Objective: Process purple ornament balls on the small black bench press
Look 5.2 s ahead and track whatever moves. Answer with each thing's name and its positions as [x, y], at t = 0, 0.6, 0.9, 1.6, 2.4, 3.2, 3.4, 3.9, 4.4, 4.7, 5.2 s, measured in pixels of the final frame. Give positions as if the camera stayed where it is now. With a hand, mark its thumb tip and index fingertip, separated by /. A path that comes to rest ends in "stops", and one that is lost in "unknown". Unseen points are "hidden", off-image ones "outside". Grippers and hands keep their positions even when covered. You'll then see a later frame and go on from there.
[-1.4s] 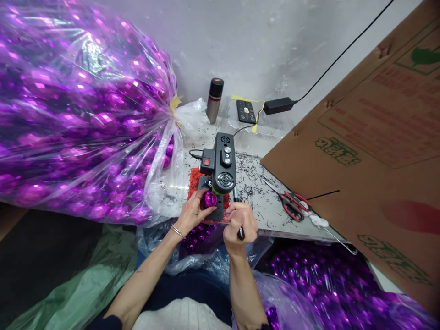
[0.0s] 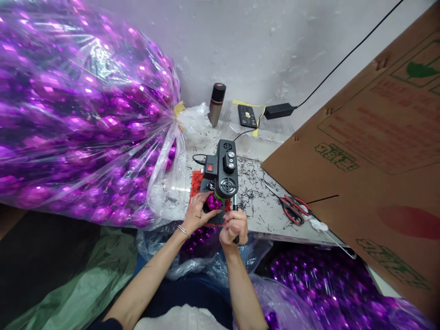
black press lever handle: [236, 237] [231, 234] [245, 232] [239, 234] [242, 234] [248, 233] [246, 233] [246, 235] [244, 235] [238, 237] [235, 237]
purple ornament ball: hidden hidden hidden hidden [190, 199] [196, 197] [198, 195] [209, 200] [213, 201] stops
left hand: [218, 209]/[213, 193] [217, 207]/[213, 193] [214, 216]/[210, 199] [169, 167]/[167, 157] [187, 192]/[191, 195] [196, 194]/[189, 189] [203, 196]/[195, 186] [216, 206]/[207, 193] [220, 209]/[213, 195] stops
right hand: [235, 226]/[224, 228] [231, 224]/[221, 227] [239, 214]/[228, 224] [236, 217]/[226, 228] [238, 215]/[227, 226] [241, 211]/[231, 223] [240, 213]/[230, 224] [239, 215]/[228, 223] [239, 216]/[228, 225] [235, 220]/[225, 226] [233, 226]/[223, 227]

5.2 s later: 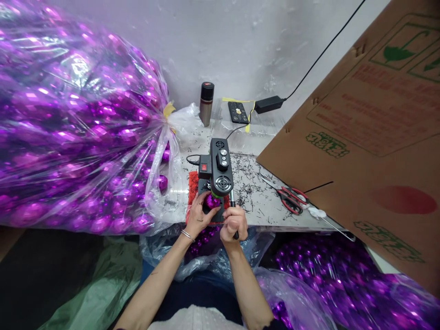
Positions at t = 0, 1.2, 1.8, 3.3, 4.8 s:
purple ornament ball: [162, 182] hidden [164, 180] [212, 201] [213, 200]
left hand: [220, 209]/[211, 195] [174, 198]/[173, 185] [172, 178]/[162, 172] [217, 207]/[210, 193] [217, 206]/[210, 192]

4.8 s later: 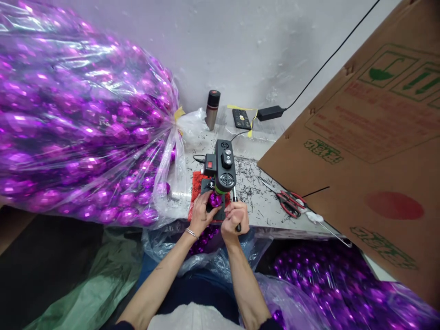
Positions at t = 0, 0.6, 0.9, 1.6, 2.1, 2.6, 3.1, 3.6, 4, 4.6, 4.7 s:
black press lever handle: [238, 225] [240, 225] [241, 225] [249, 218] [246, 221] [244, 224] [237, 227] [236, 226] [248, 219] [240, 224] [241, 223]
purple ornament ball: [166, 189] [164, 187] [169, 183] [205, 195] [212, 200] [214, 198] [215, 199] [214, 199] [211, 203] hidden hidden
left hand: [218, 205]/[213, 191] [165, 191]/[169, 181] [173, 187]/[166, 173] [208, 199]/[202, 189] [215, 208]/[209, 194] [219, 206]/[212, 192] [219, 207]/[212, 193] [218, 206]/[212, 193] [215, 213]/[210, 198] [169, 181]/[167, 170] [172, 180]/[167, 169]
right hand: [238, 211]/[227, 218] [237, 208]/[228, 218] [237, 209]/[227, 218] [243, 198]/[233, 210] [240, 204]/[231, 213] [238, 208]/[229, 216] [235, 216]/[225, 219] [234, 216]/[225, 220] [241, 203]/[231, 212] [237, 208]/[228, 218] [237, 208]/[228, 218]

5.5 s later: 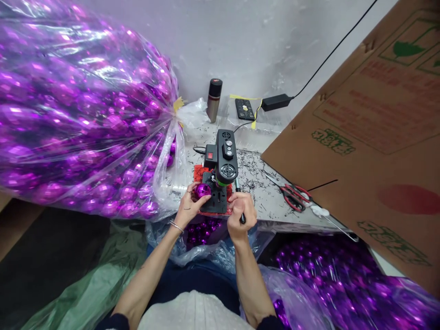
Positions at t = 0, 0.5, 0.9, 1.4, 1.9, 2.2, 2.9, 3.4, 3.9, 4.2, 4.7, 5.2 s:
purple ornament ball: [202, 192] [213, 193] [216, 193] [217, 194] [217, 193] [217, 194] hidden hidden hidden hidden hidden hidden
purple ornament ball: hidden hidden hidden hidden hidden hidden hidden hidden [182, 173] [198, 192] [212, 191] [217, 192]
left hand: [210, 196]/[200, 184] [218, 199]/[212, 184] [220, 200]/[214, 185] [221, 201]/[214, 185] [221, 201]/[214, 185] [221, 201]/[215, 185] [199, 206]/[195, 187] [172, 166]/[169, 154] [175, 169]/[180, 170] [196, 188]/[199, 187] [216, 197]/[211, 183] [220, 198]/[216, 185]
right hand: [238, 201]/[228, 211] [237, 202]/[229, 210] [236, 204]/[227, 210] [236, 209]/[225, 213] [236, 209]/[226, 214] [233, 209]/[224, 214] [241, 200]/[230, 210] [238, 202]/[228, 213] [241, 197]/[230, 209] [242, 193]/[232, 206] [241, 197]/[230, 206] [240, 198]/[230, 208]

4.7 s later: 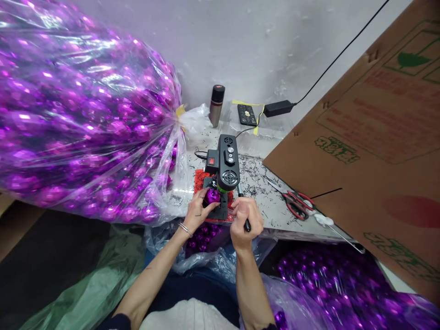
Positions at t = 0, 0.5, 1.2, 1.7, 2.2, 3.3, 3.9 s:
black press lever handle: [247, 225] [246, 225] [238, 229] [237, 230] [234, 229] [240, 228] [251, 221]
left hand: [217, 202]/[212, 189] [221, 204]/[216, 190] [222, 205]/[213, 191] [221, 205]/[213, 191] [222, 203]/[213, 190] [170, 177]/[164, 163] [205, 201]/[200, 191]
right hand: [241, 205]/[231, 214] [240, 206]/[231, 216] [235, 217]/[226, 219] [235, 218]/[226, 220] [234, 218]/[225, 221] [236, 211]/[227, 220] [243, 200]/[234, 212]

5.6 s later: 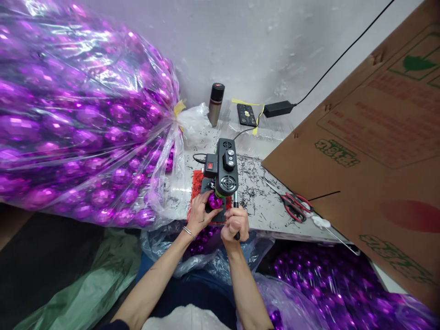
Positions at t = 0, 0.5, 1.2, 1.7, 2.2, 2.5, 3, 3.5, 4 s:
black press lever handle: [236, 234] [230, 232] [244, 231] [242, 232] [246, 230] stops
purple ornament ball: hidden hidden hidden hidden [178, 186] [196, 201] [188, 201] [196, 197] [209, 199]
left hand: [220, 207]/[213, 192] [221, 207]/[214, 191] [173, 170]/[176, 160] [172, 170]/[171, 159] [177, 184]/[178, 174] [188, 193]/[195, 189] [181, 194]/[195, 197] [192, 193]/[191, 186] [214, 205]/[207, 190]
right hand: [235, 222]/[225, 224] [234, 222]/[224, 226] [239, 213]/[229, 223] [239, 214]/[228, 224] [242, 210]/[231, 222] [244, 207]/[232, 219] [242, 210]/[231, 222] stops

